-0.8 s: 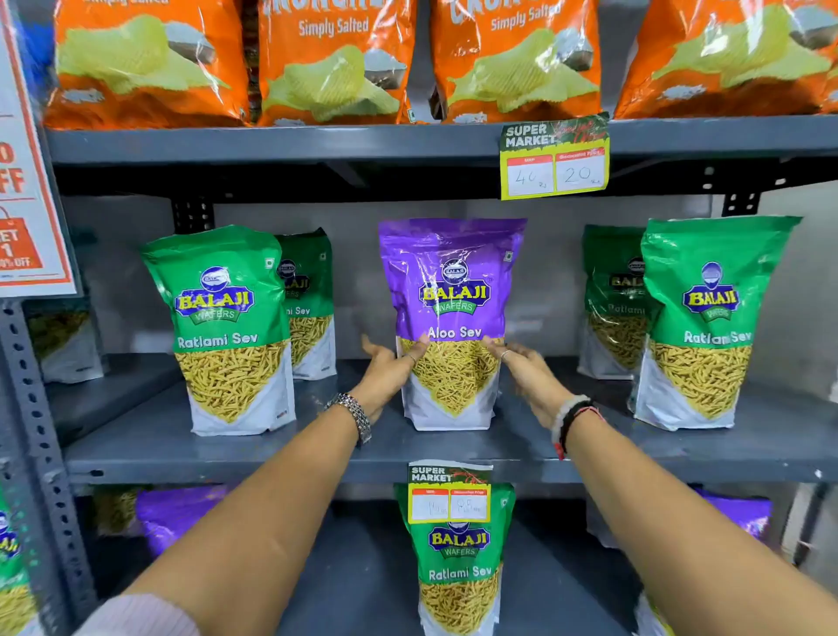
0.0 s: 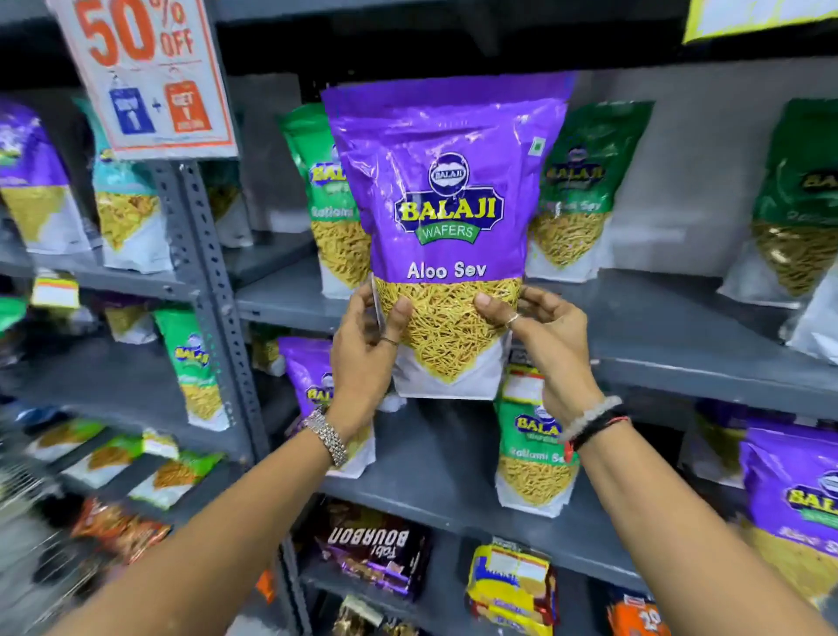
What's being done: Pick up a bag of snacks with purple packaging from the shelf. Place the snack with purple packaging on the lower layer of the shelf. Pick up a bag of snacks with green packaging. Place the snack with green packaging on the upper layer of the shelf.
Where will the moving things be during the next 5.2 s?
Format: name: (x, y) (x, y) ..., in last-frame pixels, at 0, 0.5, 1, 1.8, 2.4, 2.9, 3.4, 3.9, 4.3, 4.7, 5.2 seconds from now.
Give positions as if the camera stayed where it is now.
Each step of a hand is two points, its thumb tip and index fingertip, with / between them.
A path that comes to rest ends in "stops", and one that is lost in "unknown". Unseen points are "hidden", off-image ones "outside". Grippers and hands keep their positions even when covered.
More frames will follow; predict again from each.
purple Balaji Aloo Sev bag: (448, 243) (418, 418) (431, 421) (430, 430) stops
green Balaji Ratlami Sev bag: (537, 443) (537, 443) (537, 443) (537, 443) (575, 491) (781, 478) (774, 216) (698, 224) (613, 218) (579, 215) (579, 258)
left hand: (409, 301)/(395, 285) (386, 457)/(372, 434) (403, 455)/(393, 433) (505, 480)/(492, 463) (547, 534)/(535, 512) (745, 543)/(704, 508) (744, 273)/(687, 253) (683, 281)/(649, 260) (600, 289)/(568, 249) (566, 283)/(536, 249) (501, 372)/(500, 354)
right hand: (479, 304)/(493, 293) (436, 462)/(456, 448) (442, 453)/(456, 445) (566, 477)/(595, 469) (597, 536)/(609, 526) (826, 540)/outside (827, 265)/outside (724, 294)/(754, 269) (632, 285)/(656, 262) (596, 277)/(616, 260) (611, 380)/(609, 372)

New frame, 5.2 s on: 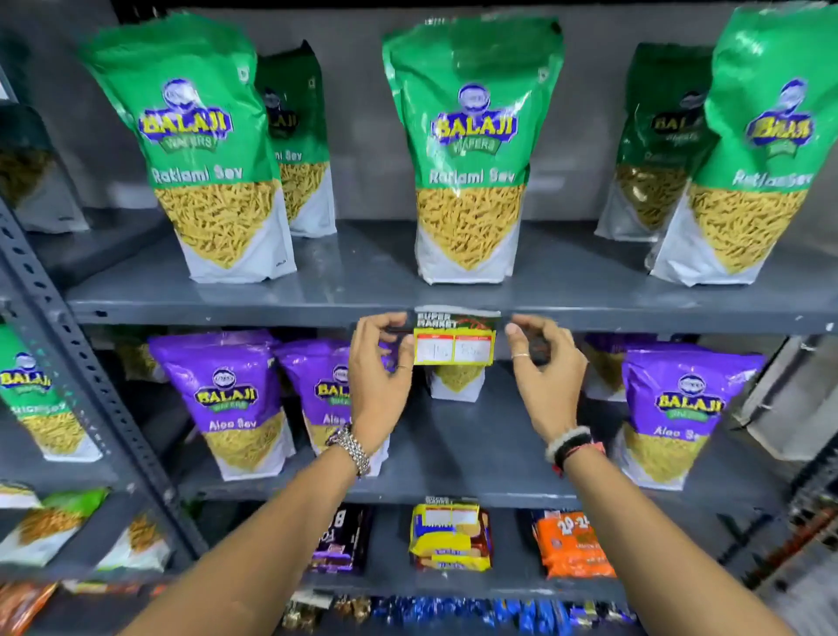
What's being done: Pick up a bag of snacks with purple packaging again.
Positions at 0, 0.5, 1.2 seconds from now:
purple Balaji Aloo Sev bag: (333, 404) (333, 404) (403, 408)
left hand: (409, 337)/(405, 319) (333, 430)/(306, 427) (394, 449)/(368, 433)
right hand: (513, 328)/(511, 320) (397, 434)/(412, 416) (445, 446)/(446, 427)

